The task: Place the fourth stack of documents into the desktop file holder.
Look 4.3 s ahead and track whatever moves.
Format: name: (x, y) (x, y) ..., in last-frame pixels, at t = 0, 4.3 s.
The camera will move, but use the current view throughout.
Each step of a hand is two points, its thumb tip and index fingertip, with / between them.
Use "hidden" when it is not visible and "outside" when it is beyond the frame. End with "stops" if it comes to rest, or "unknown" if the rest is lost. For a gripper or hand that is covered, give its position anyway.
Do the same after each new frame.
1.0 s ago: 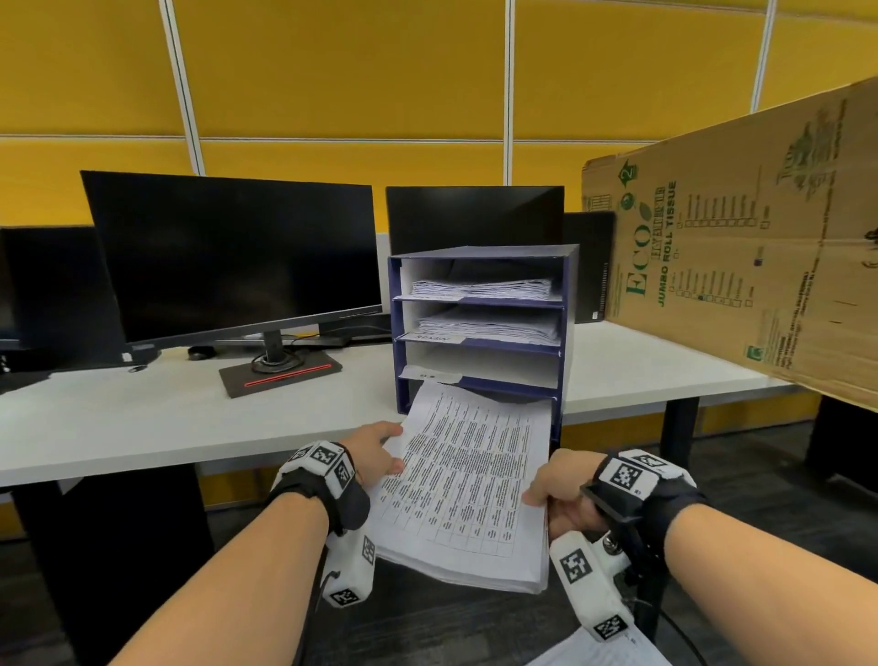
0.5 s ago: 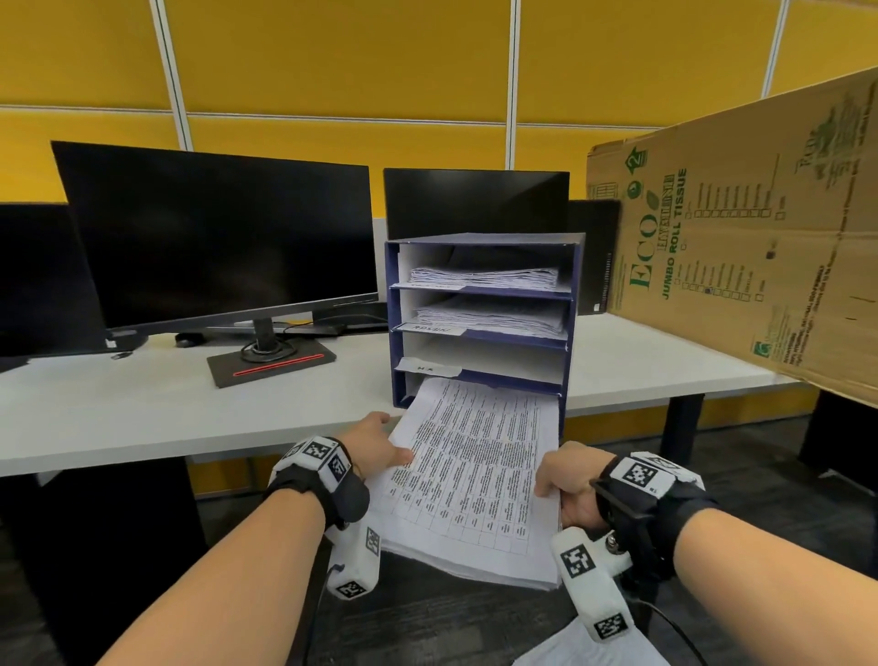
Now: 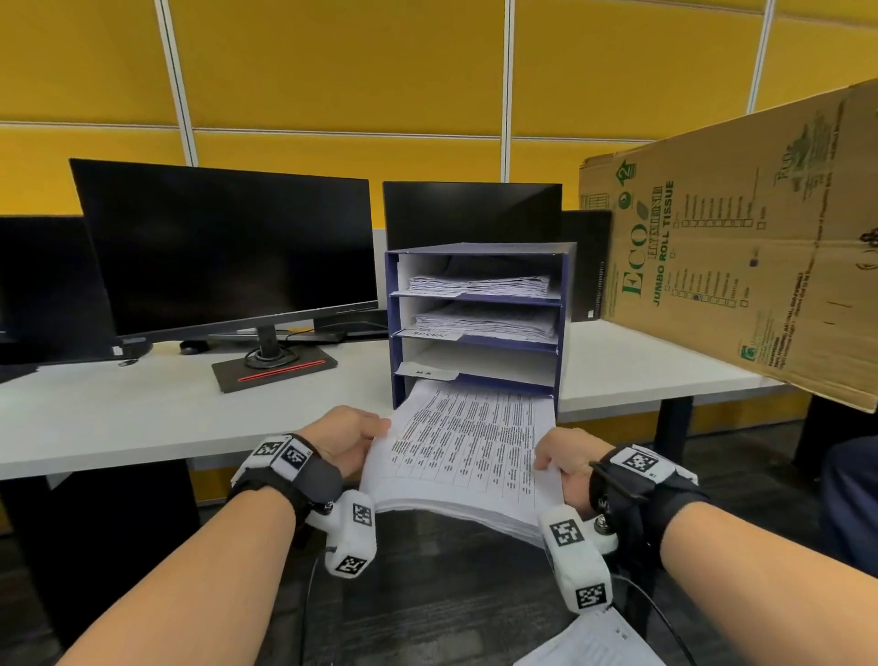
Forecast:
thick stack of printed documents: (464, 453) (432, 401)
left hand: (385, 433)/(395, 435) (425, 448)/(429, 432)
right hand: (536, 466)/(530, 466) (479, 422)/(466, 415)

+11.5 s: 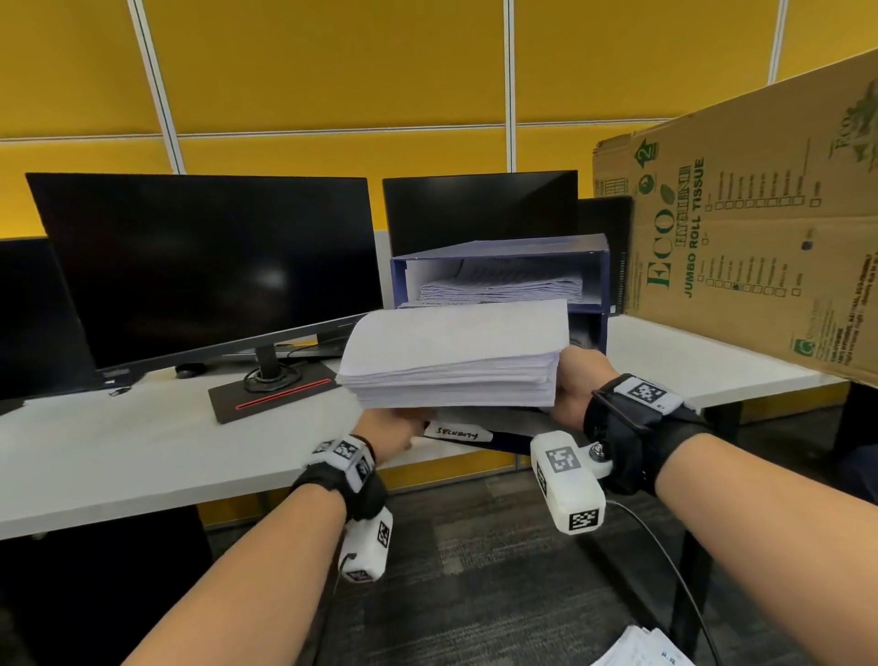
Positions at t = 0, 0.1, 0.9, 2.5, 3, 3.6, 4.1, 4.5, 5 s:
thick stack of printed documents: hidden (452, 343) (352, 452) (499, 425) (498, 422) (497, 419) (486, 419) (480, 419) (489, 420)

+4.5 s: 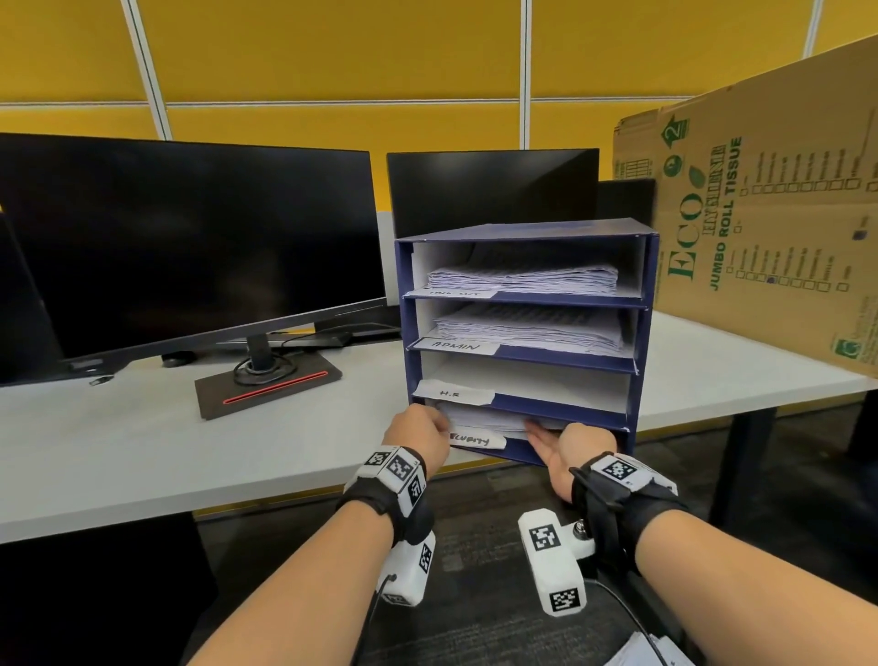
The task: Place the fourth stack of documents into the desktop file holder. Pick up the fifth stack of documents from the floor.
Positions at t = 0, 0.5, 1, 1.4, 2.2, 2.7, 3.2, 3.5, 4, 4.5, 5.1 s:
thick stack of printed documents: (491, 423) (502, 424) (525, 426) stops
left hand: (444, 427)/(453, 428) (440, 427)/(442, 422) (442, 431)/(445, 437) (437, 430)/(448, 433) (435, 431)/(440, 406) (419, 434)/(423, 430) (408, 444)/(425, 438) (415, 475)/(426, 459) (436, 618)/(458, 619) outside outside
right hand: (556, 451)/(537, 406) (544, 453)/(555, 448) (538, 466)/(559, 476) (548, 473)/(566, 485) (571, 481)/(588, 454) (497, 460)/(493, 451) (507, 469)/(498, 466) (527, 500)/(506, 476) (585, 636)/(574, 644) outside outside

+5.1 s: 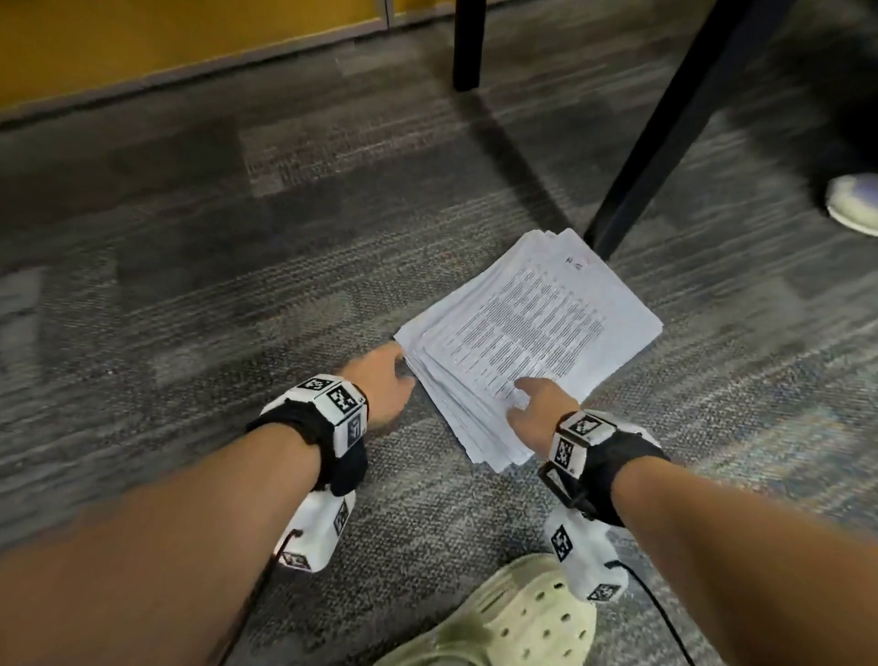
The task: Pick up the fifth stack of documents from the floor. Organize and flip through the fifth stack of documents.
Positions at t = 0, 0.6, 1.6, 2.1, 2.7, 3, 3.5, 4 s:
stack of documents marked H.R.: (525, 339) (529, 336) (536, 338) (526, 329) (313, 326) hidden hidden hidden
left hand: (411, 372)/(404, 349) (455, 351)/(397, 325) (475, 356)/(444, 333) (448, 334)/(449, 310) outside/(1, 15) unknown
right hand: (513, 404)/(516, 375) (514, 421)/(507, 388) (522, 395)/(512, 388) (545, 377)/(535, 369) (449, 184)/(461, 215) unknown

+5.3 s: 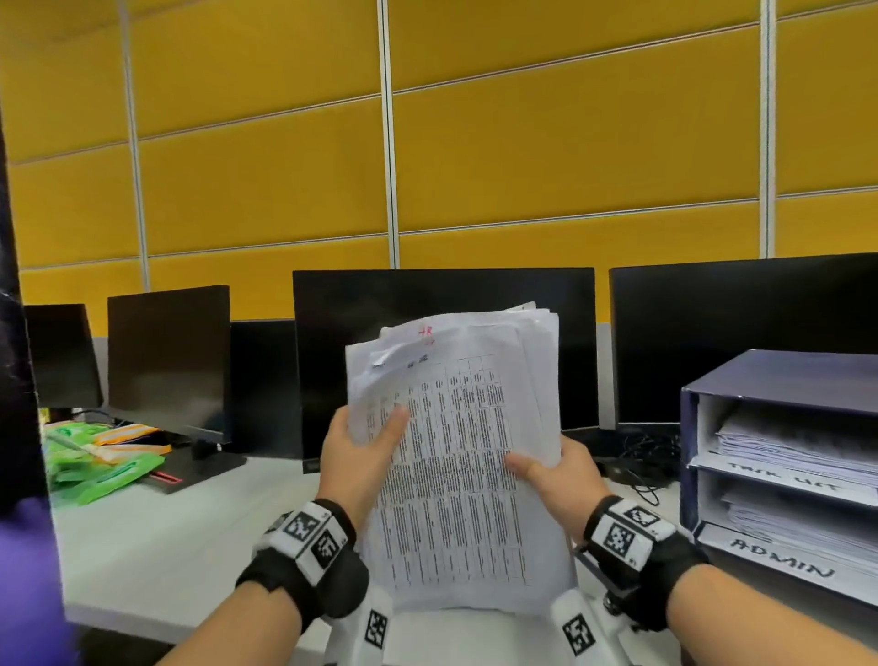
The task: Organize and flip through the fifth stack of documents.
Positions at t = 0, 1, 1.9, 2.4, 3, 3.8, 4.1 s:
stack of documents marked H.R.: (460, 460) (451, 458) (460, 476) (468, 481) (459, 485) (467, 481) (462, 474)
left hand: (404, 407)/(381, 393) (407, 389)/(380, 375) (403, 389)/(388, 392) (408, 392)/(392, 382) (398, 406)/(394, 401) (415, 422)/(377, 415) (427, 373)/(406, 298)
right hand: (504, 454)/(511, 437) (483, 434)/(499, 395) (509, 420)/(524, 388) (513, 442)/(523, 407) (508, 439)/(518, 409) (525, 469)/(527, 437) (511, 466)/(507, 428)

